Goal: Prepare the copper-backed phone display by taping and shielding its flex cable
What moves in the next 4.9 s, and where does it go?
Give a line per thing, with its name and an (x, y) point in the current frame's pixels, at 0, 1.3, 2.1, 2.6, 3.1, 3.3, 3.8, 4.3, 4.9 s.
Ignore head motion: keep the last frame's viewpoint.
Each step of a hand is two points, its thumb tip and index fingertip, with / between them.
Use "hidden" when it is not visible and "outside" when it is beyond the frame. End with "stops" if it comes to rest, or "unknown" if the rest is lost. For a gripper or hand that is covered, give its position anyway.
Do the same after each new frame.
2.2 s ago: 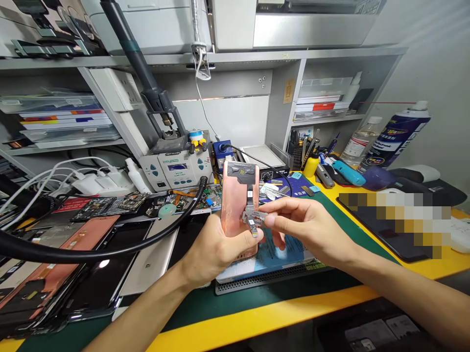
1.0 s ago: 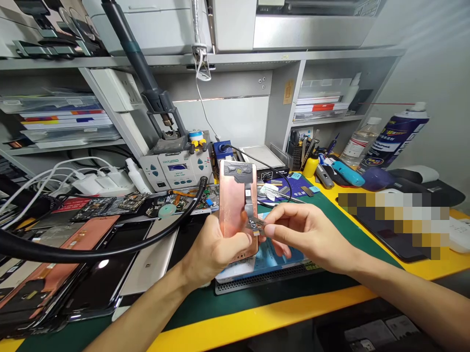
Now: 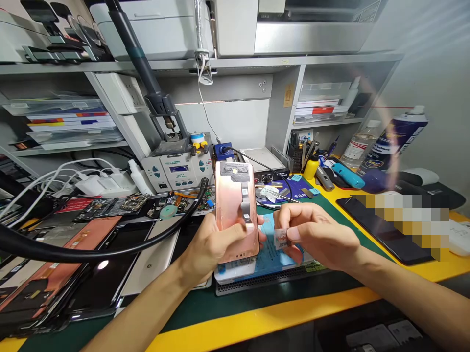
small metal razor blade: (281, 237) (259, 218) (262, 214) (262, 215) (263, 217) (263, 216) (263, 218) (261, 225) (269, 217)
left hand: (254, 222)/(260, 212) (248, 219)/(258, 221) (253, 220)/(262, 208) (256, 222)/(267, 241) (257, 223)/(271, 232) (256, 223)/(269, 216) (256, 223)/(266, 249) unknown
right hand: (289, 235)/(290, 237) (266, 218)/(272, 226) (264, 222)/(275, 232) (264, 223)/(275, 235) (264, 225)/(274, 235) (264, 222)/(277, 234) (263, 226)/(276, 235) (262, 234)/(278, 240) (268, 226)/(283, 233)

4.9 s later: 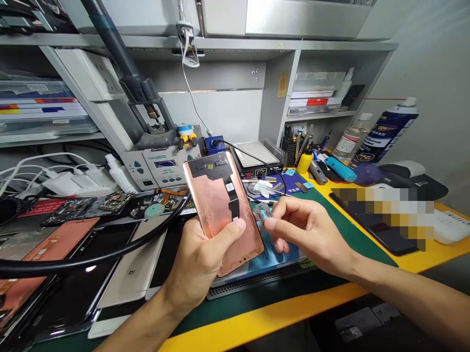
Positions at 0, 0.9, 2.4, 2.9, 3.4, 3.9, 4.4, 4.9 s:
copper-backed phone display: (223, 209) (234, 247) (235, 260) (235, 260) (235, 260) (236, 250) (229, 212) (258, 205)
small metal razor blade: (263, 214) (264, 211) (254, 217) (253, 218) (251, 187) (261, 191) (273, 177) hidden
left hand: (245, 220)/(255, 221) (239, 237)/(232, 217) (198, 200)/(194, 207) unknown
right hand: (262, 225)/(278, 231) (263, 223)/(280, 229) (258, 231)/(266, 232) (258, 225)/(265, 233) (252, 188)/(247, 190) (262, 198)/(272, 201) (275, 185)/(271, 169) (275, 177)/(272, 186)

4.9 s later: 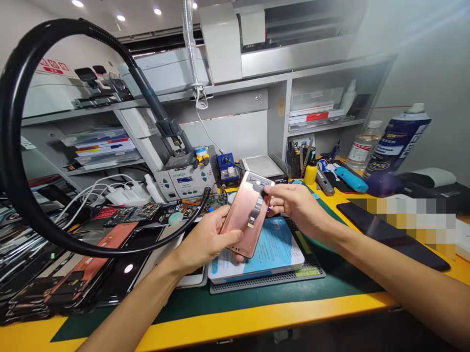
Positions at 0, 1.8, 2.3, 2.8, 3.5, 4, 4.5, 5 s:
copper-backed phone display: (247, 214) (242, 200) (237, 197) (210, 201) (218, 204) (213, 205) (209, 207) (208, 207)
small metal razor blade: hidden hidden hidden (247, 211) (250, 216) (245, 224) (244, 233) (243, 234)
right hand: (264, 191)/(263, 198) (249, 237)/(261, 247) (256, 228)/(260, 235) (251, 224)/(253, 220) (248, 223)/(255, 214) (241, 232)/(250, 233) (240, 240)/(252, 245) (240, 241)/(253, 243)

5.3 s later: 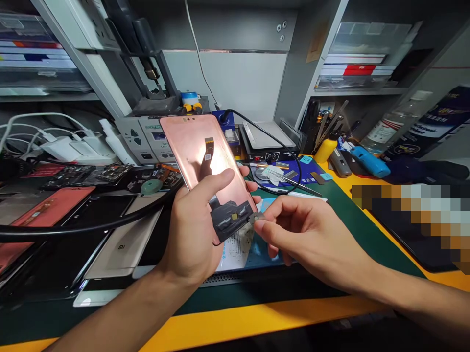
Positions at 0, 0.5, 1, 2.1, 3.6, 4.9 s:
copper-backed phone display: (209, 176) (209, 177) (210, 178) (210, 180) (221, 185) (225, 183)
small metal razor blade: (254, 220) (256, 218) (255, 220) (252, 224) (269, 214) (251, 224)
left hand: (235, 169)/(237, 163) (234, 169)/(239, 165) (234, 171)/(238, 166) (231, 170)/(236, 164) (231, 168)/(249, 179) (234, 170)/(252, 172)
right hand: (252, 229)/(267, 234) (253, 224)/(268, 232) (254, 227)/(270, 235) (249, 237)/(262, 244) (264, 221)/(266, 225) (260, 233)/(259, 227)

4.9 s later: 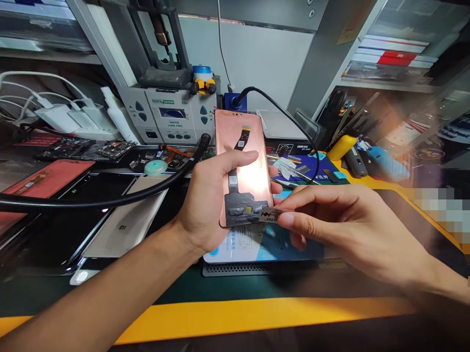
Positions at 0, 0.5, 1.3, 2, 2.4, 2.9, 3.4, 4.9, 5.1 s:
left hand: (257, 154)/(276, 158) (260, 160)/(277, 172) (262, 162)/(278, 174) (262, 161)/(280, 170) (262, 159)/(279, 169) stops
right hand: (282, 226)/(278, 220) (275, 229)/(269, 220) (273, 228)/(267, 223) (273, 227)/(269, 225) (273, 227)/(269, 226) (274, 227)/(270, 226) (274, 225)/(270, 227) (274, 230)/(268, 223) (274, 230)/(271, 226)

